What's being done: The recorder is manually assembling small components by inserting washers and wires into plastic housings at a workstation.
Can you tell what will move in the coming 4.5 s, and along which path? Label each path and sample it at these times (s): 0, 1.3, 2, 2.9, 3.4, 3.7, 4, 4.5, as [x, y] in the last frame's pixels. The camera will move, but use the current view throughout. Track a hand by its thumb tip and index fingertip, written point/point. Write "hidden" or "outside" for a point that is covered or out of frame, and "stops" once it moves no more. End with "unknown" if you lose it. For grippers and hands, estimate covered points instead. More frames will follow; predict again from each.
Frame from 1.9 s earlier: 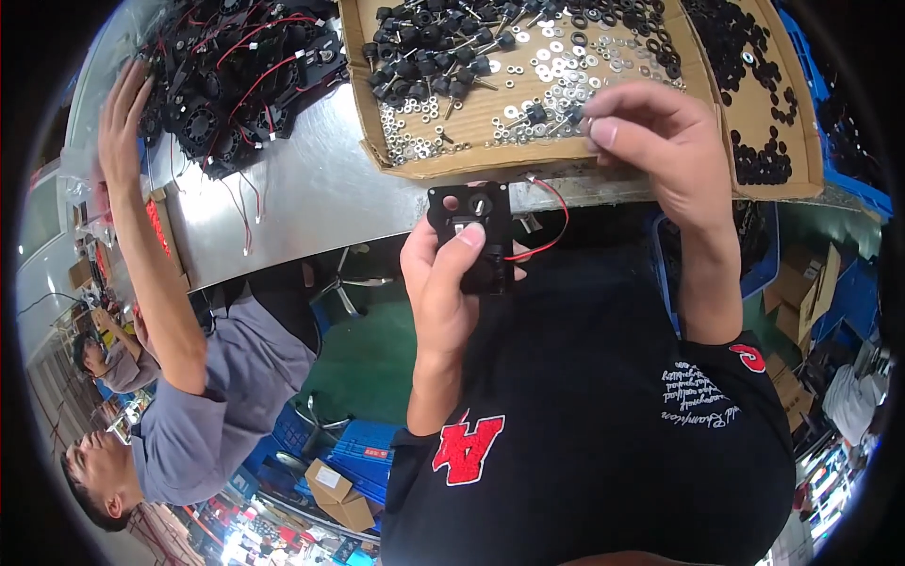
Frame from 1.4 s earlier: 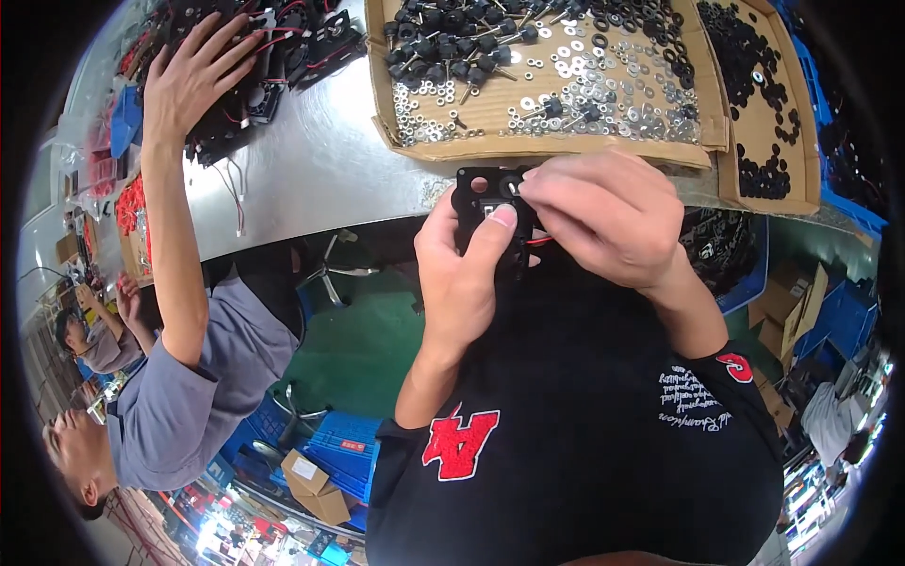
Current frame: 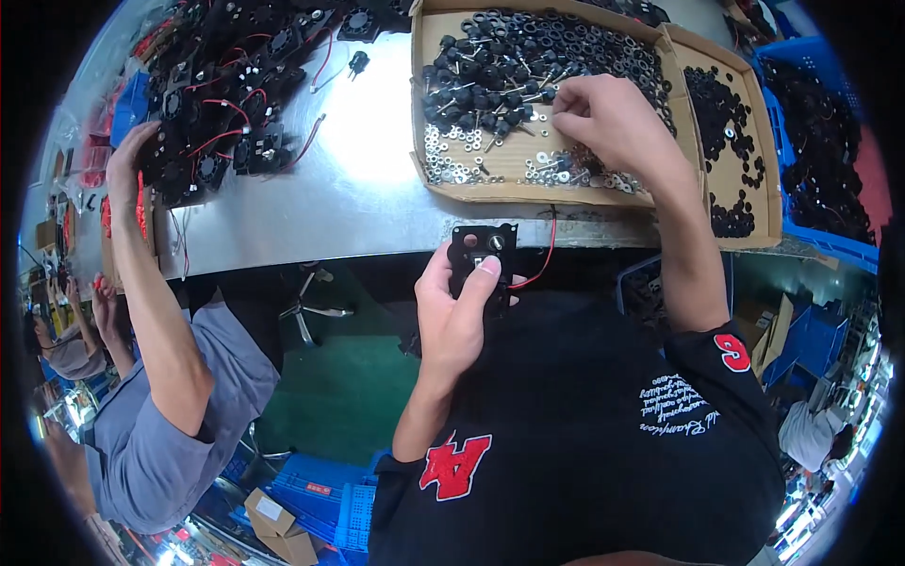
black fan plate with red wire: [484, 263] [529, 297] [582, 245] [540, 207] [530, 212] stops
left hand: [494, 257]/[492, 237] [553, 290]/[541, 262] [607, 249]/[586, 221] [559, 213]/[535, 182] [551, 221]/[520, 172] [548, 219]/[519, 168] [559, 216]/[525, 171] [556, 222]/[525, 178]
right hand: [570, 115]/[570, 105] [573, 286]/[566, 271] [620, 247]/[634, 222] [584, 197]/[584, 173] [569, 195]/[575, 174] [571, 205]/[572, 185] [572, 191]/[575, 182] [571, 197]/[574, 200]

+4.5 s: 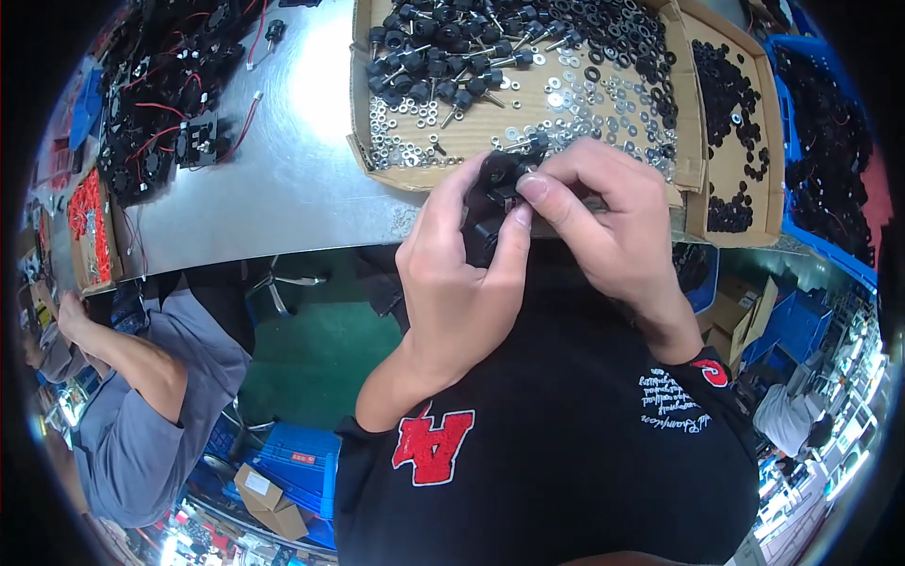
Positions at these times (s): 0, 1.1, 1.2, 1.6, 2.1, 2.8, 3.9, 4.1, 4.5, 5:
small metal nut: hidden hidden [535, 166] [528, 169] [531, 176] [537, 185] [527, 160] [523, 165] [528, 160] [535, 164]
left hand: [522, 212]/[485, 160] [513, 204]/[472, 152] [514, 200]/[471, 151] [514, 202]/[475, 146] [510, 202]/[481, 154] [502, 213]/[477, 136] [498, 193]/[476, 127] [499, 196]/[476, 130] [503, 189]/[475, 126] [514, 193]/[478, 129]
right hand: [540, 186]/[544, 188] [535, 190]/[547, 161] [540, 180]/[553, 153] [539, 188]/[544, 170] [540, 193]/[541, 168] [540, 196]/[548, 178] [543, 173]/[542, 156] [534, 180]/[533, 168] [547, 172]/[550, 155] [551, 173]/[551, 155]

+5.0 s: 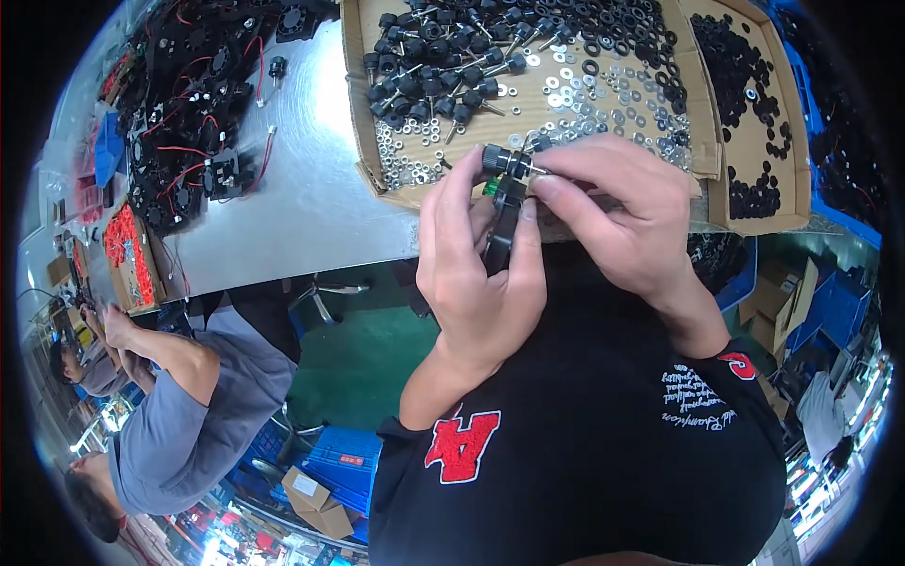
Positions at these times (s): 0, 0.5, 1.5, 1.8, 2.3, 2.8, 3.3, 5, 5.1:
small metal nut: [536, 173] [542, 174] [554, 177] [535, 165] [556, 178] [553, 169] [543, 163] [532, 163] [534, 166]
left hand: [523, 201]/[476, 144] [524, 209]/[472, 155] [541, 218]/[492, 157] [533, 211]/[481, 156] [540, 216]/[489, 157] [540, 208]/[489, 149] [536, 205]/[484, 150] [505, 214]/[466, 146] [512, 218]/[471, 149]
right hand: [553, 180]/[550, 162] [562, 184]/[552, 165] [571, 189]/[560, 164] [558, 182]/[555, 160] [575, 173]/[563, 149] [568, 186]/[569, 153] [559, 176]/[563, 151] [526, 211]/[544, 143] [534, 214]/[549, 142]

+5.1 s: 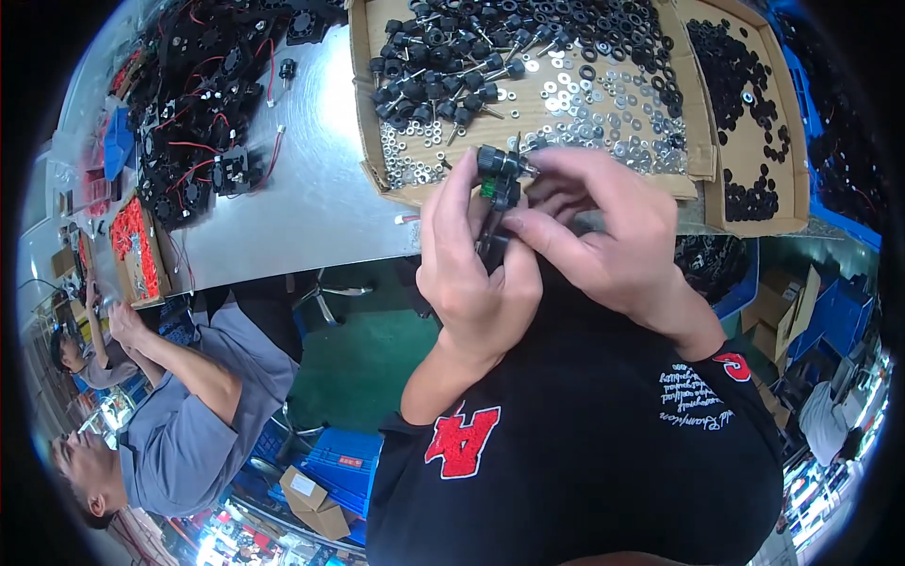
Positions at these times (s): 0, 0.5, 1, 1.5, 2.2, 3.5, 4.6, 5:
black fan plate with red wire: [499, 202] [497, 201] [494, 202] [499, 200] [531, 213] [635, 269] [208, 144] hidden
left hand: [509, 219]/[469, 152] [498, 210]/[465, 147] [494, 211]/[463, 148] [500, 210]/[471, 146] [479, 188]/[541, 169] [601, 215]/[642, 237] [220, 127]/[207, 123] [175, 133]/[134, 161]
right hand: [529, 215]/[543, 145] [517, 211]/[545, 156] [522, 208]/[539, 150] [528, 202]/[548, 150] [597, 195]/[570, 139] [680, 260]/[678, 223] [620, 218]/[633, 191] [758, 170]/[769, 159]

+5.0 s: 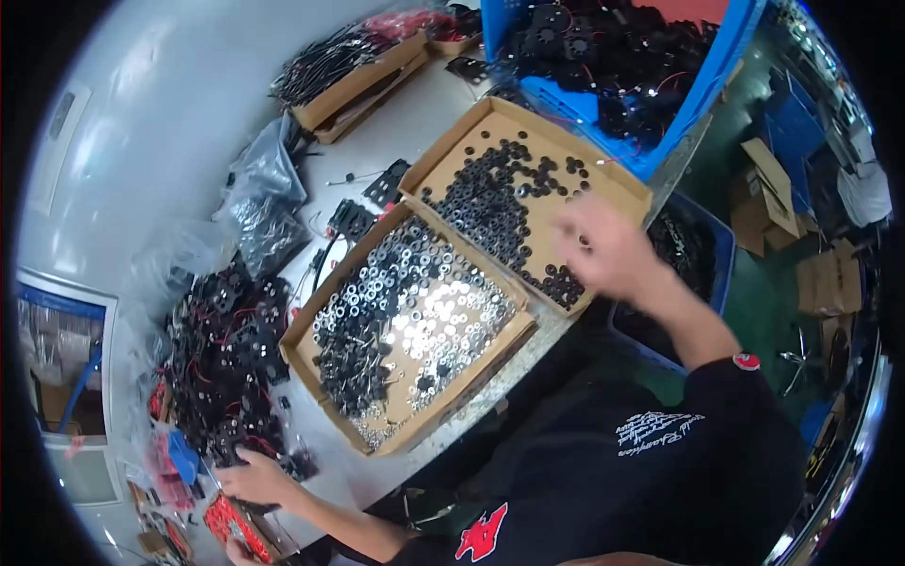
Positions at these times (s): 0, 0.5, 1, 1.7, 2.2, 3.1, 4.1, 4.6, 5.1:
black fan plate with red wire: hidden hidden [560, 63] [453, 360] [447, 347] [423, 408] [413, 387] [403, 427] [423, 454]
left hand: [237, 449]/[216, 469] [390, 477]/[383, 476] [451, 435]/[444, 434] [507, 376]/[421, 367] [477, 427]/[466, 399] [366, 441]/[341, 430] [392, 418]/[394, 408] [435, 421]/[377, 435] [450, 464]/[411, 421]
right hand: [565, 240]/[565, 221] [616, 96]/[619, 89] [581, 60]/[582, 46] [474, 334]/[453, 297] [476, 336]/[461, 319] [451, 394]/[438, 374] [440, 363]/[431, 352] [409, 252]/[395, 238] [404, 302]/[407, 285]

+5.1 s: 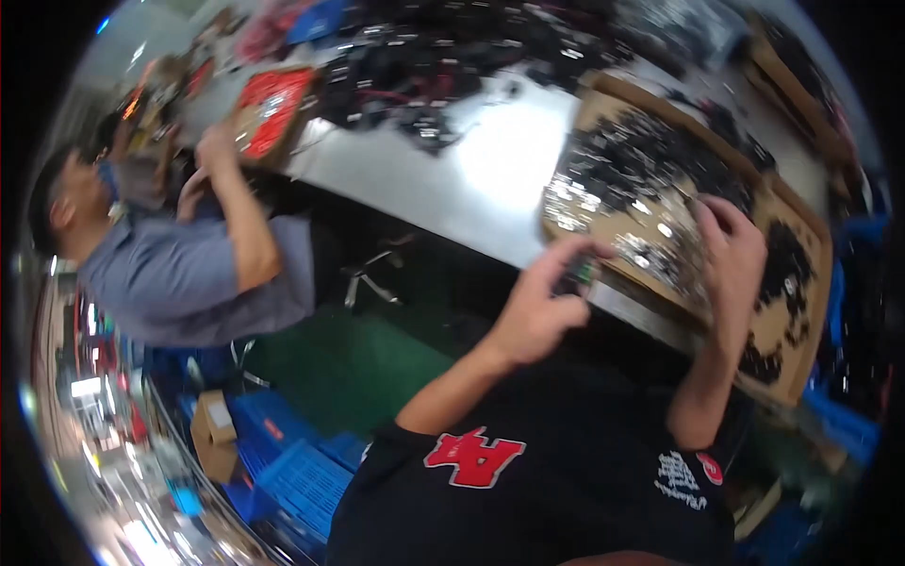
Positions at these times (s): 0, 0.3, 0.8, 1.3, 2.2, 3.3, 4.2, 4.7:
black fan plate with red wire: [574, 277] [573, 263] [605, 264] [602, 291] [658, 293] [631, 246] [591, 236] [638, 287]
black knob with threaded stud: hidden [690, 255] [639, 273] [799, 315] hidden hidden hidden [706, 313]
left hand: [583, 315]/[606, 250] [577, 274]/[620, 245] [616, 273]/[620, 238] [619, 323]/[629, 278] [684, 304]/[685, 280] [646, 278]/[636, 247] [612, 264]/[613, 247] [617, 202]/[676, 275]
right hand: [710, 207]/[713, 202] [702, 254]/[700, 236] [644, 293]/[648, 257] [795, 308]/[803, 301] [697, 299]/[680, 291] [681, 293]/[681, 274] [653, 314]/[664, 278] [709, 337]/[706, 296]

